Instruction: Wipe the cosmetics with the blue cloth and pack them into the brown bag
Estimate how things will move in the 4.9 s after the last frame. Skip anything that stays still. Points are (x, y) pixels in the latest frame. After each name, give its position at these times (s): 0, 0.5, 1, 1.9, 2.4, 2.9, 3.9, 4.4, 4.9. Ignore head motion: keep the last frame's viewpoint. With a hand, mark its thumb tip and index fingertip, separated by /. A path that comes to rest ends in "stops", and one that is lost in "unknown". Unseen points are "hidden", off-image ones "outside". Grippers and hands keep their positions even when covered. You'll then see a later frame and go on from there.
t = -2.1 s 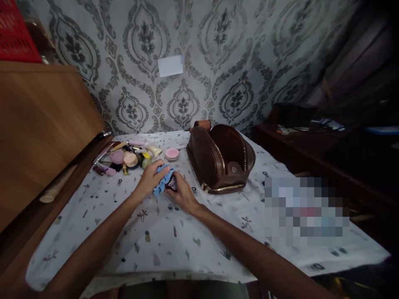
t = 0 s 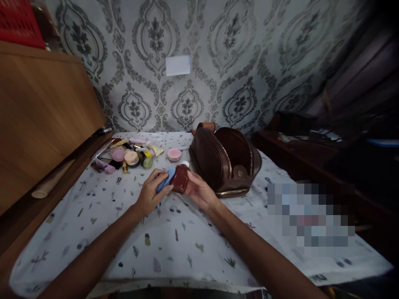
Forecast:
blue cloth: (166, 179) (162, 196) (163, 194) (165, 190) (161, 196) (163, 187) hidden hidden hidden
dark red bottle with white cap: (181, 178) (179, 175) (176, 175) (180, 170) (175, 174) (178, 168) (258, 134) hidden hidden
right hand: (186, 171)/(180, 167) (186, 171)/(185, 165) (182, 173)/(188, 174) (192, 167)/(193, 170) (188, 169)/(183, 169) (199, 160)/(191, 155) (271, 127)/(266, 120) (229, 134)/(225, 134) (219, 136)/(216, 133)

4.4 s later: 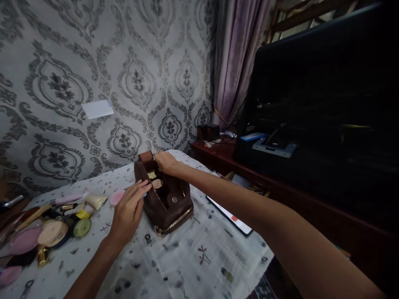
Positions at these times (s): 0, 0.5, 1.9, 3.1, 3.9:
blue cloth: hidden hidden hidden (84, 204) (83, 244)
cream tube with white cap: (95, 201) (95, 201) (95, 201) (100, 199) (122, 228)
left hand: (142, 197)/(153, 187) (141, 197)/(151, 187) (106, 217)/(116, 207) (93, 188)/(91, 187) (83, 220)/(91, 212)
right hand: (158, 164)/(156, 163) (154, 165)/(151, 163) (135, 176)/(132, 176) (120, 237)/(112, 238) (117, 239)/(121, 217)

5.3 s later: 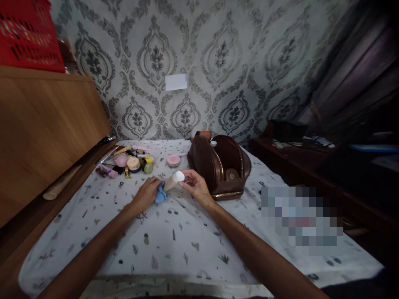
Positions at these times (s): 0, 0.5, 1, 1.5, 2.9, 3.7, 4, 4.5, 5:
blue cloth: (161, 194) (169, 185) (170, 198) (167, 198) (170, 199) (163, 205) (161, 197) (159, 203) (150, 192)
cream tube with white cap: (173, 180) (176, 179) (179, 193) (184, 212) (183, 192) (174, 192) (174, 191) (173, 191) (169, 187)
left hand: (158, 185)/(166, 184) (164, 173)/(170, 164) (171, 180)/(169, 187) (169, 178)/(170, 188) (170, 184)/(169, 190) (167, 202)/(166, 201) (165, 191)/(161, 190) (166, 197)/(160, 197) (153, 177)/(149, 189)
right hand: (178, 183)/(180, 174) (171, 189)/(173, 179) (172, 196)/(170, 191) (176, 195)/(169, 197) (187, 172)/(181, 176) (176, 183)/(176, 178) (175, 182)/(179, 181) (177, 179)/(179, 182) (179, 179)/(178, 179)

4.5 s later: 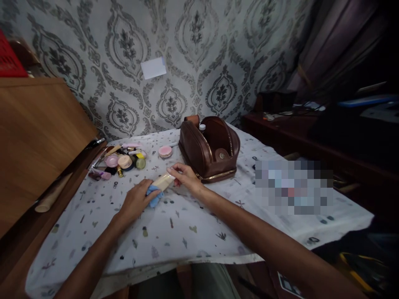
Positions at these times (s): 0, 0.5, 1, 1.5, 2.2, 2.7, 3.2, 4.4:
blue cloth: (153, 196) (142, 187) (155, 175) (169, 161) (198, 157) stops
cream tube with white cap: (163, 182) (159, 179) (160, 169) (189, 138) (216, 121) hidden hidden hidden
left hand: (159, 189)/(154, 190) (141, 172)/(140, 184) unknown
right hand: (165, 169)/(169, 172) (167, 168)/(168, 169) (167, 168)/(172, 165) (198, 135)/(199, 127) (219, 121)/(214, 115) (212, 128)/(206, 125) (199, 125)/(200, 121) (203, 126)/(200, 122)

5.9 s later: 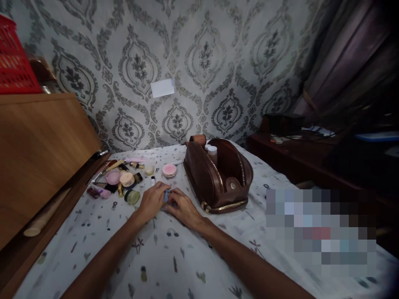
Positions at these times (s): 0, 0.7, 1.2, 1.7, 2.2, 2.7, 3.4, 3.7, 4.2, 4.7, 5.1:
blue cloth: (166, 197) (136, 201) (148, 198) (108, 198) (117, 191) (126, 222) (151, 229) (144, 225) (140, 233) (151, 214) (139, 226)
pink-lidded jar: (113, 177) (113, 177) (113, 177) (114, 176) (122, 194) (134, 221) (151, 230) (151, 226) (150, 228) (157, 221) (153, 216)
small yellow jar: hidden (158, 194) (161, 190) (164, 189) stops
round green jar: (132, 197) hidden hidden (154, 204) (154, 197) stops
beige and navy jar: (127, 179) (127, 179) (127, 179) (127, 179) (136, 189) stops
left hand: (163, 192)/(172, 190) (129, 193)/(135, 187) (146, 187)/(151, 184) (112, 171)/(114, 169) (122, 187)/(124, 184) (128, 208)/(133, 205) (149, 244)/(155, 221) (150, 235)/(145, 216) (145, 215)/(141, 224) (156, 211)/(156, 210) (144, 200)/(151, 201)
right hand: (168, 207)/(168, 205) (170, 204)/(164, 195) (166, 208)/(158, 199) (161, 218)/(150, 209) (164, 210)/(155, 204) (150, 226)/(143, 215) (146, 243)/(147, 203) (144, 244)/(147, 202) (146, 243)/(147, 202) (148, 238)/(153, 195) (147, 236)/(155, 195)

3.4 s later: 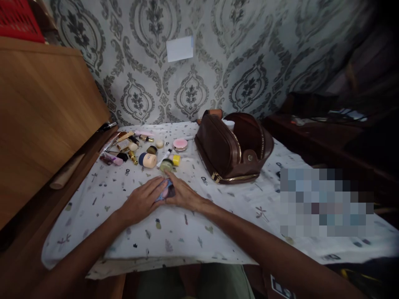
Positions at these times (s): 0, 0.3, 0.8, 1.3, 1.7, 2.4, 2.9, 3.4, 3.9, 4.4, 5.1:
blue cloth: (166, 190) (158, 188) (155, 194) (166, 179) (155, 187) (159, 194) (165, 188) (161, 187) (157, 192) (161, 191) (160, 190)
pink-lidded jar: (165, 192) (165, 189) (164, 191) (171, 185) (168, 180) (170, 185) (174, 172) (170, 175) (170, 182) (171, 175) (170, 178)
left hand: (164, 202)/(169, 184) (164, 196)/(159, 180) (160, 179)/(155, 187) (171, 176)/(170, 176) (160, 165)/(165, 168) (167, 169)/(165, 175) (172, 175)/(169, 164) (167, 175)/(167, 170) (162, 167)/(167, 175) (166, 177)/(168, 168) (167, 180)/(167, 170)
right hand: (160, 202)/(161, 170) (159, 202)/(161, 169) (161, 202)/(162, 167) (163, 198)/(168, 162) (163, 195)/(169, 162) (164, 200)/(166, 171) (173, 180)/(176, 170) (168, 183)/(173, 175) (165, 196)/(170, 176) (171, 183)/(173, 174) (171, 181)/(172, 175)

